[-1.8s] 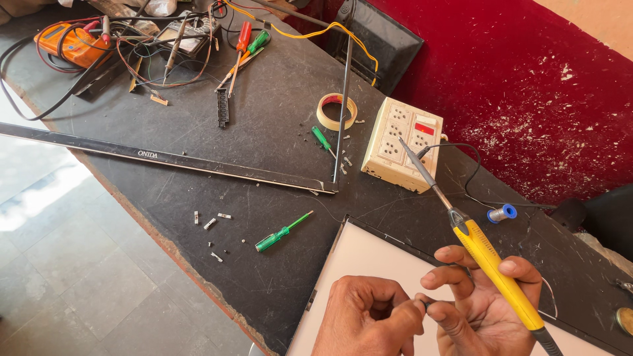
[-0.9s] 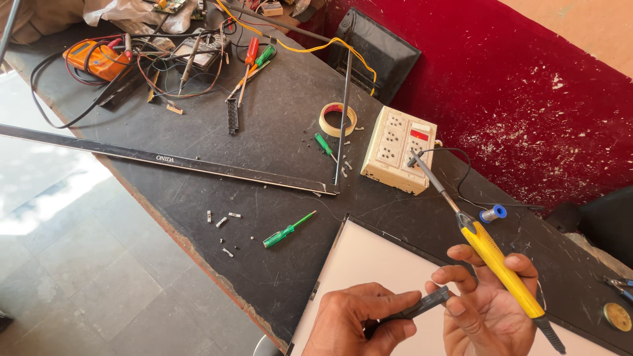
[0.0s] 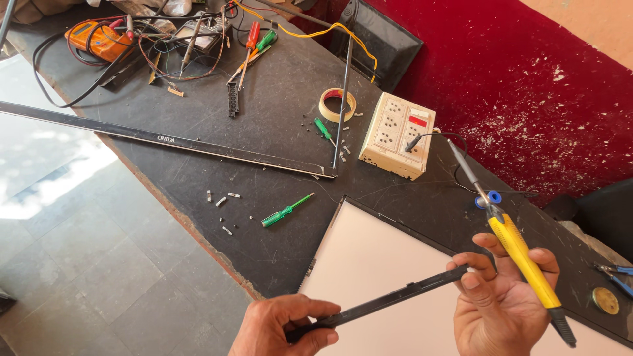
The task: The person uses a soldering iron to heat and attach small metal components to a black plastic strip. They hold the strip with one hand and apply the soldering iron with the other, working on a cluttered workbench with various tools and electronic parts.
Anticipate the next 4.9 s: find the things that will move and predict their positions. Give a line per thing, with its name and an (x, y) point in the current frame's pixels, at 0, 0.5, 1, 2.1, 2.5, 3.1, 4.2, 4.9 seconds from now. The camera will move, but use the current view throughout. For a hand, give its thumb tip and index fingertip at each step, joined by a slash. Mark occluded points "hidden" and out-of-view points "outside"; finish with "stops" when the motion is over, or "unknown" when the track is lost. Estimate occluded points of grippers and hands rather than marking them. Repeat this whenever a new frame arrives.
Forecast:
yellow soldering iron: (511, 240) (475, 229) (469, 238) (408, 213) (404, 204) (384, 192) stops
black plastic strip: (376, 305) (366, 299) (376, 317) (343, 296) (330, 264) (327, 254) (335, 263) (323, 251)
left hand: (330, 336)/(333, 307) (353, 354)/(356, 330) unknown
right hand: (471, 272)/(528, 252) (430, 268)/(492, 240) (417, 269)/(471, 242) (367, 247)/(407, 218) (359, 241)/(400, 214) (347, 230)/(378, 204) (342, 233)/(371, 203) (344, 232)/(373, 203)

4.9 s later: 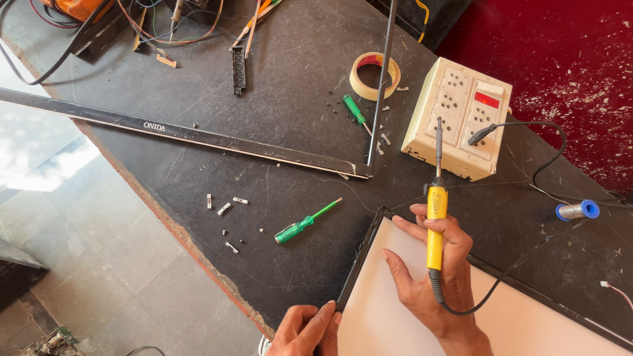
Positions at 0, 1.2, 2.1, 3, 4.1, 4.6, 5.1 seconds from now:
black plastic strip: (355, 272) (357, 273) (353, 282) (349, 295) (328, 334) (322, 341) (353, 302)
left hand: (329, 312)/(325, 299) (337, 315)/(337, 299) (339, 319)/(338, 290) (336, 319)/(338, 303) outside outside (354, 260)/(347, 233)
right hand: (384, 254)/(429, 224) (379, 257)/(427, 228) (373, 252)/(423, 222) (374, 252)/(423, 219) (373, 250)/(416, 224) (376, 241)/(413, 220) (380, 256)/(431, 221)

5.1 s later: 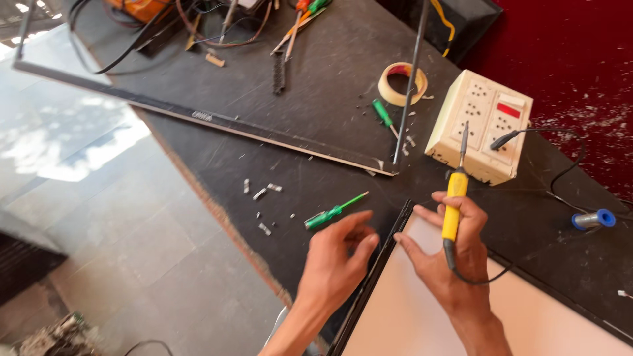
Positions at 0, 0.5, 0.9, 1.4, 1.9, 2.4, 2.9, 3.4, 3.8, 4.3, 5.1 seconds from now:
yellow soldering iron: (456, 192) (458, 190) (460, 196) (469, 201) (466, 202) (463, 198) (464, 193) (466, 190) (467, 192) (463, 186) (461, 195)
black plastic strip: (371, 280) (377, 257) (379, 250) (385, 252) (388, 255) (387, 253) (387, 251) (387, 249) (384, 251) (385, 254) (381, 262)
left hand: (374, 241)/(367, 218) (404, 212)/(404, 200) (400, 215)/(400, 199) (404, 218)/(399, 201) (407, 221)/(403, 202) (406, 219)/(402, 201) (407, 219)/(405, 201) (407, 218)/(408, 201) (407, 217)/(406, 196) (408, 217)/(410, 203) (406, 216)/(409, 197)
right hand: (398, 239)/(449, 205) (394, 239)/(451, 203) (394, 243)/(453, 206) (405, 243)/(460, 210) (429, 230)/(452, 212) (428, 225)/(449, 208) (427, 221)/(453, 204) (425, 219)/(463, 200) (420, 223)/(455, 203) (411, 225)/(461, 198) (404, 241)/(456, 206)

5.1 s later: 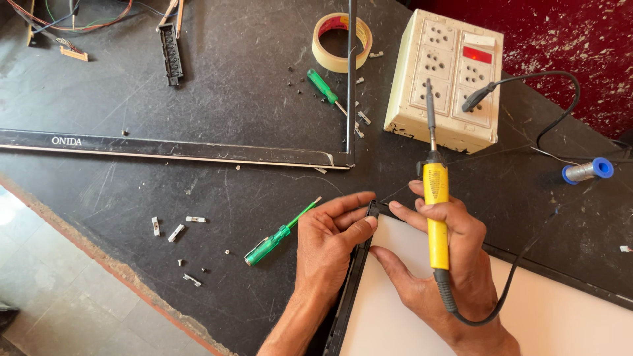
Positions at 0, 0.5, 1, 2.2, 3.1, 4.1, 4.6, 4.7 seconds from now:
yellow soldering iron: (436, 190) (438, 186) (471, 187) outside outside (617, 162) (563, 155) (519, 148)
black plastic strip: (350, 289) (354, 285) (360, 278) (339, 237) (337, 242) (362, 260) (359, 266) (359, 266)
small metal pin: hidden hidden hidden hidden hidden hidden (470, 215) (440, 214)
left hand: (374, 221)/(373, 194) (376, 225)/(377, 197) (373, 224)/(374, 199) (344, 222)/(341, 200) (336, 219)/(336, 199) (379, 216)/(380, 192) stops
right hand: (375, 254)/(432, 208) (389, 241)/(433, 205) (427, 228)/(462, 209) outside outside (617, 220)/(631, 200) (523, 211)/(543, 168) (458, 222)/(516, 179)

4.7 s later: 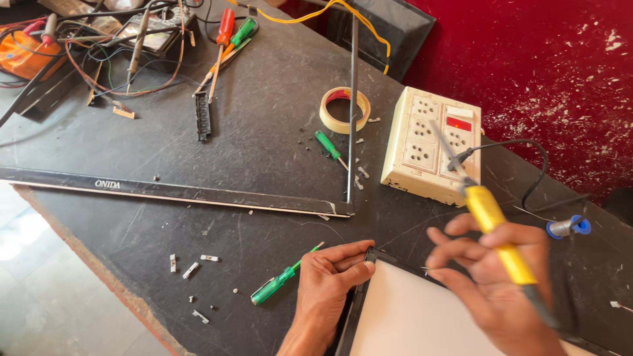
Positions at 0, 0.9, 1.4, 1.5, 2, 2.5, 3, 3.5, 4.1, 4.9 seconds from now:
yellow soldering iron: (488, 213) (410, 204) (397, 207) (398, 207) (470, 218) (537, 271) (508, 285) (504, 282) (499, 278) (493, 268)
small metal pin: (424, 268) (373, 257) (372, 256) (370, 256) hidden hidden hidden hidden hidden hidden
right hand: (441, 277)/(487, 240) (382, 257)/(403, 229) (382, 257)/(390, 234) (381, 257)/(391, 235) (459, 252)/(471, 222) (584, 279)/(573, 281) (536, 276)/(532, 271) (527, 272)/(523, 267) (521, 268)/(515, 264) (505, 254)/(501, 254)

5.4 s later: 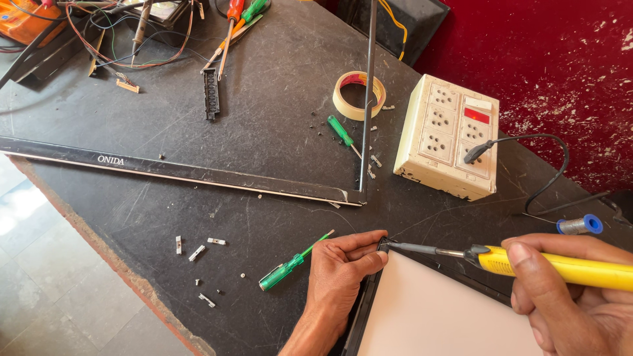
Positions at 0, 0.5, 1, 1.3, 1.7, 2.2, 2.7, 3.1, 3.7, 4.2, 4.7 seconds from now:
yellow soldering iron: (508, 262) (507, 259) (507, 258) (507, 257) (522, 259) (506, 262) (505, 260) (503, 257) (501, 253) (517, 255) (509, 257)
right hand: (522, 250)/(516, 248) (519, 248)/(512, 245) (518, 247)/(513, 243) (518, 246)/(512, 242) (546, 248)/(536, 244) (523, 252)/(515, 247) (523, 248)/(513, 245) (515, 245)/(508, 242) (515, 243)/(508, 238) (547, 245)/(534, 240) (528, 246)/(518, 244)

